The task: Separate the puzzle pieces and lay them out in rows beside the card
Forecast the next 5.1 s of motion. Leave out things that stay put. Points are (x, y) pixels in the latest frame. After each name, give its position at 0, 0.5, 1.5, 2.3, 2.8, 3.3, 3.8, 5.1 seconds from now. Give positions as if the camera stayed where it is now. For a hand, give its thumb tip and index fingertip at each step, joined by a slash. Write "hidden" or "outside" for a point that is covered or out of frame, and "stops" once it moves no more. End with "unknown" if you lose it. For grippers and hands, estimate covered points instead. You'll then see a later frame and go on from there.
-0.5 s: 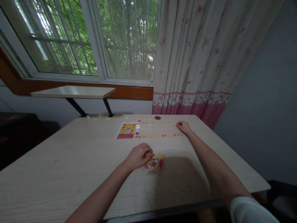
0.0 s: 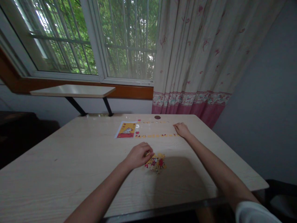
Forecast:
yellow puzzle piece: hidden hidden hidden (159, 155) (157, 148) (156, 147) stops
left hand: (153, 153)/(152, 155) (153, 153)/(151, 155) (152, 154)/(151, 155) (152, 153)/(151, 154) (156, 154)/(155, 155) (155, 149)/(153, 151) (155, 149)/(154, 152) (154, 150)/(154, 143)
right hand: (175, 127)/(174, 126) (173, 123)/(172, 123) (173, 123)/(172, 123) (162, 157)/(160, 155) (158, 150)/(157, 147) (158, 148)/(157, 147) stops

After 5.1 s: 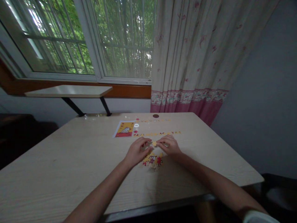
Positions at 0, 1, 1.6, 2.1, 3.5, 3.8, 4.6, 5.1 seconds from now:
yellow puzzle piece: (155, 144) (133, 140) stops
yellow puzzle piece: hidden hidden hidden hidden (151, 146) (151, 147) (151, 148) (162, 134)
left hand: (152, 148)/(152, 142) (132, 142)/(132, 141) (132, 144)/(134, 142) (132, 143)/(135, 141) (150, 149)/(150, 149) (150, 149)/(151, 146) (149, 150)/(150, 146) (145, 151)/(145, 151)
right hand: (157, 144)/(157, 144) (159, 144)/(158, 144) (159, 144)/(158, 145) (158, 146)/(157, 147) (154, 147)/(154, 146) (154, 147)/(154, 147) (155, 148)/(155, 147) (166, 135)/(165, 134)

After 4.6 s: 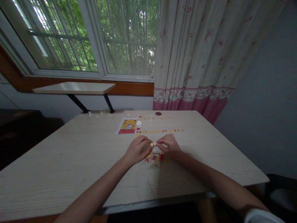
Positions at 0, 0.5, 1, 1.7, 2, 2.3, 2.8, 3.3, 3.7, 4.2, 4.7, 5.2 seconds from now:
yellow puzzle piece: (153, 144) (165, 131) (164, 131) (177, 119) (178, 119) (176, 119) stops
yellow puzzle piece: hidden hidden hidden hidden hidden hidden hidden hidden (164, 151) (164, 150) (155, 147) (154, 146)
left hand: (151, 147)/(153, 143) (147, 148)/(147, 147) (147, 147)/(147, 148) (148, 148)/(149, 149) (147, 147)/(147, 147) (147, 146)/(147, 146) (146, 146)/(146, 147) (146, 146)/(146, 147) (145, 145)/(146, 146) (149, 150)/(151, 150) (153, 150)/(154, 147) (151, 148)/(152, 145)
right hand: (157, 145)/(157, 144) (168, 132)/(168, 132) (167, 133)/(167, 132) (180, 118)/(180, 118) (180, 119)/(179, 119) (179, 120)/(176, 120) (178, 119)/(175, 118) (178, 118)/(175, 118) (169, 127)/(165, 127) (165, 152)/(163, 151) (156, 149)/(156, 148) (156, 144)/(155, 143)

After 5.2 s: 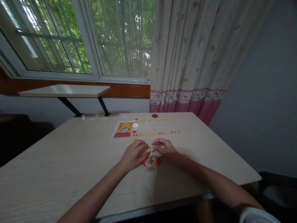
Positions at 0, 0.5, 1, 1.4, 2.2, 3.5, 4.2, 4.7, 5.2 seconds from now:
yellow puzzle piece: (150, 149) (150, 146) (165, 132) (161, 130) (137, 123) (173, 120) (171, 119) (143, 122) (143, 123)
left hand: (148, 152)/(149, 149) (147, 150)/(148, 145) (138, 149)/(139, 149) (139, 149)/(138, 151) (138, 148)/(138, 150) stops
right hand: (153, 148)/(152, 146) (154, 146)/(154, 146) (169, 131)/(168, 131) (164, 129)/(164, 130) (139, 124)/(139, 123) (175, 121)/(174, 120) (174, 118)/(173, 118) (146, 121)/(146, 122) (145, 122)/(145, 123)

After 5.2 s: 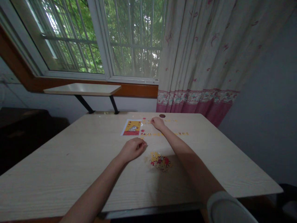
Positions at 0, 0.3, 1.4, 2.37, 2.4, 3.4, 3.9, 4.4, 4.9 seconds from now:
red puzzle piece: (167, 160) (167, 160) (167, 160) (160, 150) (161, 150) (168, 137) (168, 135) (167, 134) (150, 128)
left hand: (145, 145)/(145, 147) (145, 145)/(145, 147) (152, 152)/(153, 154) (160, 152)/(160, 154) (160, 151)/(159, 153) (151, 148)/(151, 149) (148, 148)/(147, 150) stops
right hand: (152, 122)/(152, 122) (153, 122)/(153, 122) (168, 161)/(166, 158) (161, 149)/(163, 149) (161, 149)/(163, 148) (170, 139)/(170, 138) (171, 137)/(171, 137) (170, 136)/(170, 135) (152, 128)/(152, 128)

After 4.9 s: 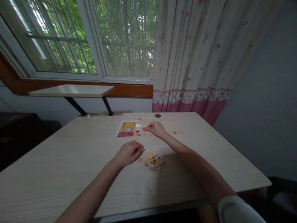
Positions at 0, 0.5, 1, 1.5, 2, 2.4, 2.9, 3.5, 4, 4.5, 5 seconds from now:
yellow puzzle piece: hidden hidden hidden hidden (151, 154) (152, 154) (152, 150) (155, 144) (165, 130) stops
left hand: (143, 150)/(142, 152) (143, 149)/(142, 150) (143, 149)/(142, 150) (143, 149)/(142, 151) (149, 156)/(149, 156) (149, 157)/(149, 157) (150, 152)/(150, 154) (149, 152)/(148, 154) (146, 153)/(144, 155) (146, 153)/(143, 156) (147, 155)/(147, 156)
right hand: (147, 129)/(148, 129) (147, 130)/(147, 129) (144, 131)/(145, 131) (149, 135)/(147, 136) (153, 159)/(150, 154) (154, 158)/(152, 154) (153, 151)/(154, 150) (158, 144)/(157, 143) (169, 131)/(168, 131) stops

